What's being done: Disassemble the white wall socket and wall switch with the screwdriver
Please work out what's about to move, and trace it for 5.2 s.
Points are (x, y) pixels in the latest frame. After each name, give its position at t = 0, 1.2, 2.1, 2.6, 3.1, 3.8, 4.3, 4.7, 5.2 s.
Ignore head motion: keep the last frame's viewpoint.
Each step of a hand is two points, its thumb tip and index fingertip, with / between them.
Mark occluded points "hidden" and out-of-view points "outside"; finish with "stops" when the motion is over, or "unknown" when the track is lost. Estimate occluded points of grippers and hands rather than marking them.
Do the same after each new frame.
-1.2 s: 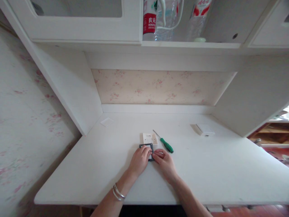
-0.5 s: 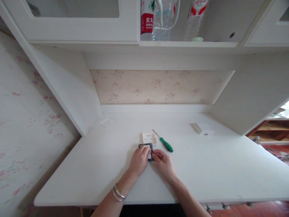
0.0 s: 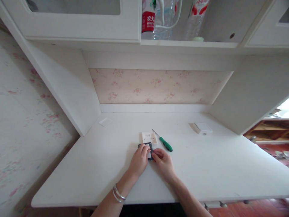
socket panel with dark rim: (146, 151) (145, 152) (105, 120) (105, 119) (105, 119) (110, 116) (114, 114) stops
white socket back box: (148, 138) (148, 138) (150, 139) (132, 128) (123, 116) stops
wall switch body: (203, 128) (203, 128) (203, 128) (203, 128) (203, 128) (203, 128) (202, 127) (201, 126) (168, 125)
left hand: (149, 150)/(151, 150) (122, 138)/(122, 139) (103, 121)/(104, 122) (102, 123)/(103, 121) (103, 126)/(103, 122) unknown
right hand: (152, 153)/(153, 152) (152, 154)/(152, 151) (155, 146)/(153, 146) (136, 131)/(135, 132) (123, 124)/(123, 120) (184, 134)/(182, 133) (200, 128)/(208, 124) (196, 126)/(207, 125) (166, 129)/(172, 122)

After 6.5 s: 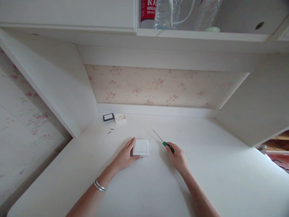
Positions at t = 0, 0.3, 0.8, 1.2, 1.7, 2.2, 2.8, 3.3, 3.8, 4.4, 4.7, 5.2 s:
green-handled screwdriver: (166, 145) (164, 150) (165, 152) (163, 156) (160, 158) (161, 155) (159, 151) (159, 150) (159, 151) (159, 151) (159, 151) (161, 147)
white switch cover frame: hidden hidden hidden hidden (139, 142) (134, 133) (136, 121) (128, 118) stops
left hand: (139, 156)/(135, 138) (137, 154)/(135, 138) (134, 147)/(134, 137) (136, 148)/(134, 137) (136, 148)/(136, 139) (130, 139)/(131, 137) (135, 124)/(135, 123) (128, 122)/(128, 121) (123, 122)/(125, 119) (109, 131)/(109, 131) (112, 126)/(112, 127) (114, 120)/(114, 121)
right hand: (167, 147)/(165, 144) (164, 151)/(162, 147) (165, 153)/(162, 152) (164, 157)/(162, 162) (161, 160)/(158, 162) (161, 157)/(158, 155) (160, 152)/(157, 150) (160, 150)/(157, 150) (160, 151)/(157, 150) (160, 152)/(157, 151) (160, 152)/(157, 151) (162, 154)/(161, 144)

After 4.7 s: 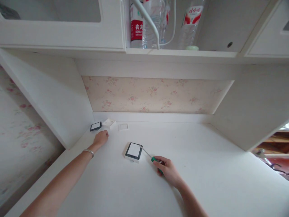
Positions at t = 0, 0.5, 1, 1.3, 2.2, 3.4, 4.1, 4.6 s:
green-handled screwdriver: (154, 160) (156, 155) (162, 152) (164, 155) (156, 149) (164, 161) (156, 156) (160, 152)
pair of small screws: (104, 138) (104, 135) (104, 132) stops
wall switch body: (134, 152) (134, 152) (134, 151) (136, 155) (138, 161) stops
left hand: (107, 135)/(107, 136) (109, 129)/(109, 130) (134, 155)/(133, 141) (137, 163)/(135, 147) (139, 168)/(138, 153) (139, 169)/(138, 154) stops
right hand: (155, 161)/(152, 160) (157, 163)/(156, 153) (169, 152)/(169, 150) (172, 151)/(172, 152) (157, 139)/(161, 144) (170, 154)/(173, 159) (157, 151)/(160, 153) (164, 144)/(166, 148)

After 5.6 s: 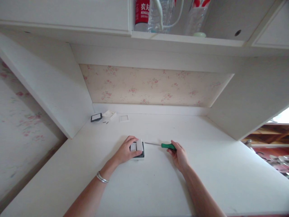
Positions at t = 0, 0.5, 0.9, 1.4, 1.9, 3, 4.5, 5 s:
green-handled screwdriver: (164, 146) (162, 147) (157, 148) (152, 144) (154, 147) (161, 152) (165, 151) (165, 150)
white switch rocker: (140, 145) (112, 137) (114, 119) stops
white switch rocker: (134, 147) (134, 147) (134, 147) (133, 149) (133, 149) (123, 134) (123, 125) (123, 125)
left hand: (141, 152)/(139, 140) (113, 141)/(112, 134) (129, 148)/(130, 138) (135, 159)/(135, 142) (134, 158)/(135, 144) (126, 137)/(121, 131) unknown
right hand: (172, 141)/(172, 145) (169, 144)/(170, 146) (163, 144)/(162, 146) (155, 140)/(154, 142) (159, 142)/(159, 145) (168, 148)/(167, 151) (172, 149)/(172, 149) (172, 149)/(172, 149)

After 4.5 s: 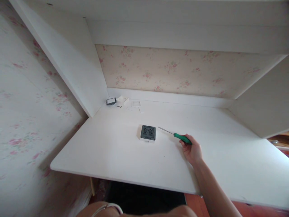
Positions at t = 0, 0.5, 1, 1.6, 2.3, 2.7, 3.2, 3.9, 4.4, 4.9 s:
green-handled screwdriver: (178, 136) (177, 136) (178, 135) (179, 136) (154, 121) (151, 121) (150, 122) (145, 117) stops
right hand: (186, 135)/(186, 136) (185, 135)/(185, 135) (186, 135)/(186, 135) (190, 133)/(188, 134) (155, 113)/(159, 111) (149, 113)/(153, 112) (149, 114)/(152, 114) (142, 110)/(146, 108) (144, 114)/(144, 111) (141, 110)/(145, 109)

